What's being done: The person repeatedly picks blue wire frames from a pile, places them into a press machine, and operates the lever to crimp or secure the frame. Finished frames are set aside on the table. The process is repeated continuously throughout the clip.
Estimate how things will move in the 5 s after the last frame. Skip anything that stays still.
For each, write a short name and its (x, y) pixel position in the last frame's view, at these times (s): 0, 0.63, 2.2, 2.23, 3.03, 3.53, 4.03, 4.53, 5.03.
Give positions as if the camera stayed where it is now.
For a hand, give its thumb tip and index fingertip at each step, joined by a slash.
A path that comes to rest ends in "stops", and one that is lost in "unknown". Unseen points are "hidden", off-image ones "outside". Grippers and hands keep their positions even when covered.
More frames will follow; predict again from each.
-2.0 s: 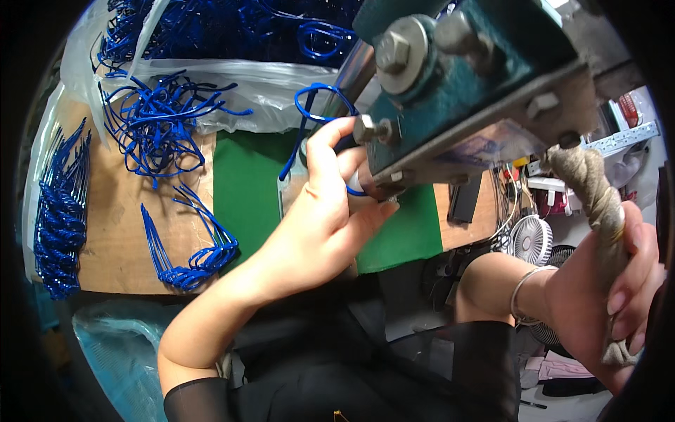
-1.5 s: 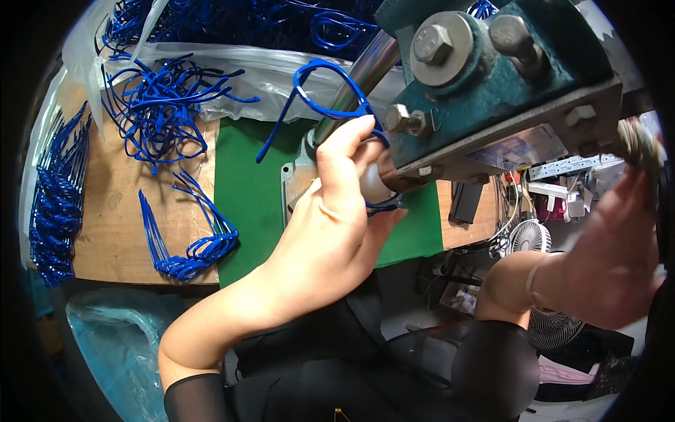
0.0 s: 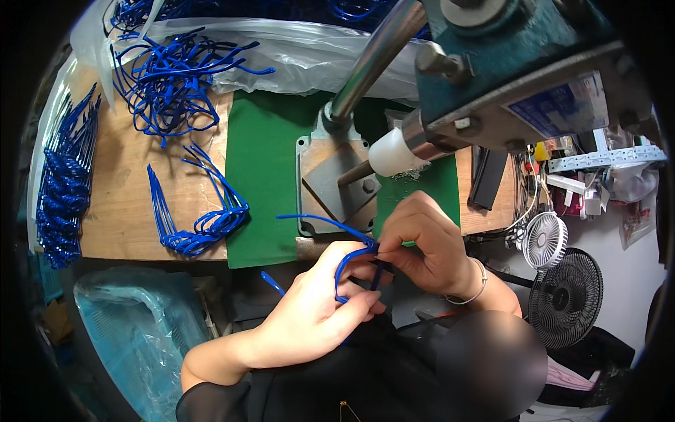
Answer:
cloth-wrapped press lever: hidden hidden (623, 229) (633, 218) hidden hidden hidden hidden hidden
blue eyeglass frame: (359, 283) (362, 289) (404, 212) (405, 208) (291, 235) hidden hidden hidden hidden
small nested stack of blue eyeglass frames: (202, 228) (202, 228) (202, 228) (202, 228) (202, 228) (189, 236) (108, 232) stops
blue eyeglass frame: hidden hidden hidden hidden hidden hidden hidden (151, 73) (229, 14)
left hand: (367, 296)/(373, 249) (375, 308)/(380, 262) (423, 187)/(383, 134) (424, 187)/(382, 133) (310, 241)/(302, 209) (209, 252)/(203, 236) (146, 193)/(137, 164) (143, 68)/(148, 88) (198, 8)/outside
right hand: (379, 252)/(388, 245) (381, 266)/(386, 254) unknown

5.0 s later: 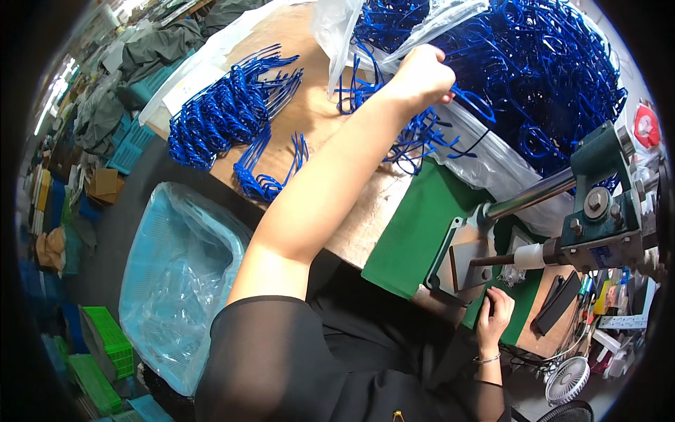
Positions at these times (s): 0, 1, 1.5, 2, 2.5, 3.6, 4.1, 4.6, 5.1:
blue eyeglass frame: (460, 99) (414, 249) (450, 214) (473, 244) (477, 256) (491, 261) (532, 219) (530, 212) (533, 213)
left hand: (446, 81)/(443, 59) (399, 218)/(402, 208) (451, 251)/(434, 202) (466, 307)/(469, 236) (467, 309)/(483, 252) (467, 323)/(493, 259) (521, 283)/(537, 218) (535, 276)/(545, 235) (525, 276)/(539, 217)
right hand: (489, 299)/(491, 293) (483, 302)/(493, 289) (488, 299)/(492, 298) (484, 295)/(487, 295) (494, 302)/(499, 301) (480, 318)/(488, 308) unknown

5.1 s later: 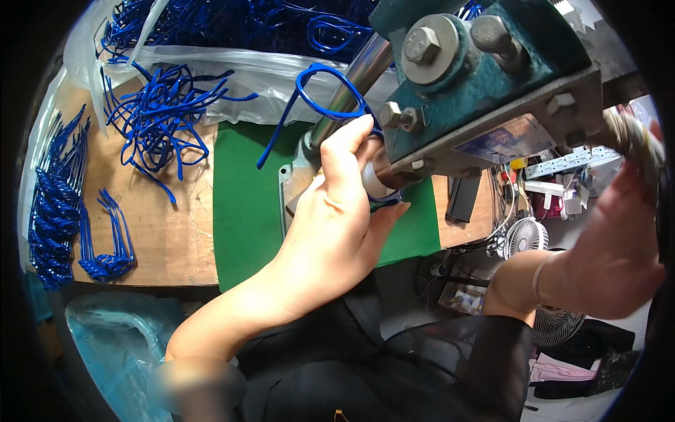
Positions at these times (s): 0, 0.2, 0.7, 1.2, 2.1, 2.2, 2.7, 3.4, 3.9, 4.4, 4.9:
cloth-wrapped press lever: (639, 142) (631, 139) (631, 139) (631, 139) (631, 139) (631, 139) (631, 139) (606, 220) (632, 138) (621, 129) (621, 129)
blue eyeglass frame: (356, 124) (304, 165) (297, 208) (338, 289) (341, 302) (341, 302) (361, 233) (391, 238) (357, 234) (294, 254) (232, 244)
left hand: (391, 207)/(365, 126) (357, 242)/(313, 154) (325, 268)/(277, 193) (342, 280)/(342, 268) (353, 316)/(354, 272) (358, 317)/(360, 273) (376, 221)/(358, 174) (395, 215)/(368, 166) (367, 216)/(342, 171) (311, 248)/(301, 202) (166, 145)/(164, 135)

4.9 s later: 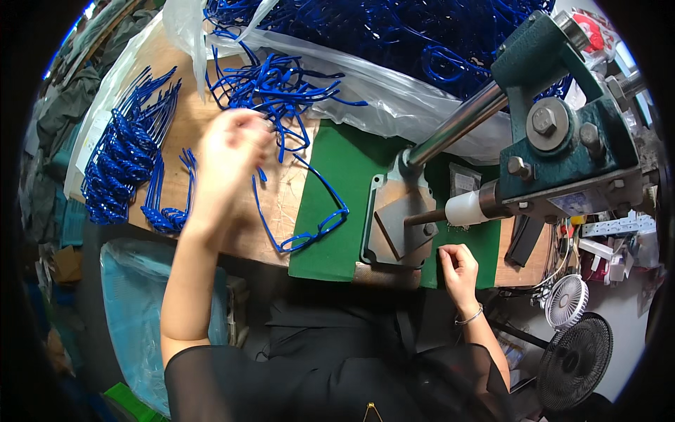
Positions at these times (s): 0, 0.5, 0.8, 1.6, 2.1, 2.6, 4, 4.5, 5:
blue eyeglass frame: hidden (218, 52) (192, 25) (363, 190) (385, 210) (399, 224) (451, 157) (454, 149) (453, 148)
left hand: (265, 129)/(263, 119) (228, 56)/(235, 55) (168, 27)/(176, 27) (383, 264)/(351, 201) (419, 286)/(380, 198) (400, 299)/(397, 219) (459, 239)/(453, 154) (482, 226)/(471, 168) (473, 228)/(467, 158)
right hand: (442, 251)/(443, 250) (438, 252)/(439, 251) (441, 249)/(446, 236) (450, 242)/(452, 242) (443, 246)/(448, 247) (411, 290)/(424, 285) (641, 261)/(637, 233) unknown

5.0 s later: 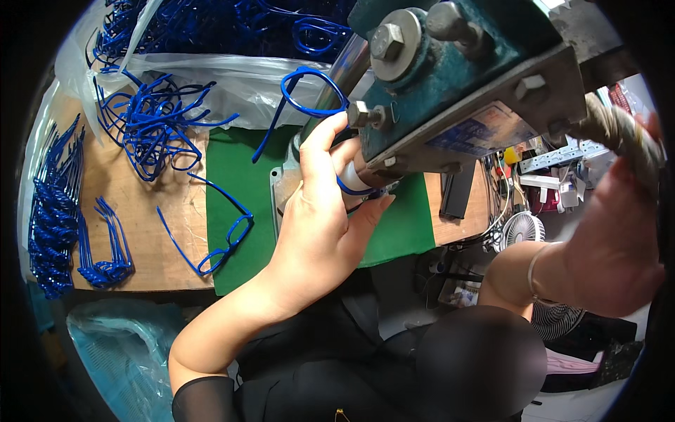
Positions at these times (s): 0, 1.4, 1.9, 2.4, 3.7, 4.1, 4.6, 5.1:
cloth-wrapped press lever: (629, 137) hidden hidden (614, 174) hidden hidden hidden hidden
blue eyeglass frame: (335, 121) (299, 206) (295, 189) (337, 128) (277, 201) (301, 272) (343, 289) (336, 303)
left hand: (381, 202)/(352, 127) (334, 282)/(298, 200) (347, 263)/(294, 176) (388, 201)/(354, 137) (311, 259)/(264, 188) (283, 237)/(306, 264) (352, 296)/(351, 256) (347, 316)/(349, 273)

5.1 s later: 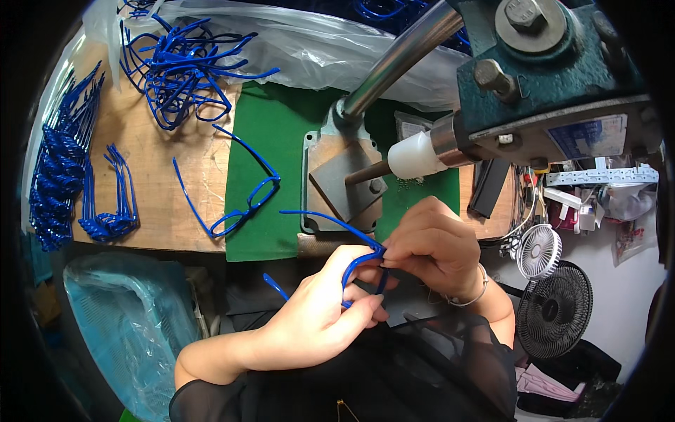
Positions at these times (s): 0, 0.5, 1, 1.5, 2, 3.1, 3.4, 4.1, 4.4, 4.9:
cloth-wrapped press lever: hidden hidden hidden hidden (634, 221) hidden hidden (643, 155) stops
blue eyeglass frame: (362, 287) (367, 291) (370, 311) (392, 220) (416, 214) (316, 208) (250, 200) (251, 211) stops
blue eyeglass frame: hidden hidden hidden hidden hidden hidden hidden (173, 73) (165, 60) outside
left hand: (372, 303)/(380, 255) (377, 308)/(384, 259) (387, 315)/(392, 263) (418, 205)/(397, 145) (440, 190)/(408, 141) (330, 214)/(326, 182) (274, 191)/(265, 168) (165, 88)/(168, 73) (161, 54)/(172, 68) outside
right hand: (387, 257)/(391, 254) (389, 263)/(394, 256) (396, 262)/(401, 255) (458, 195)/(463, 188) unknown

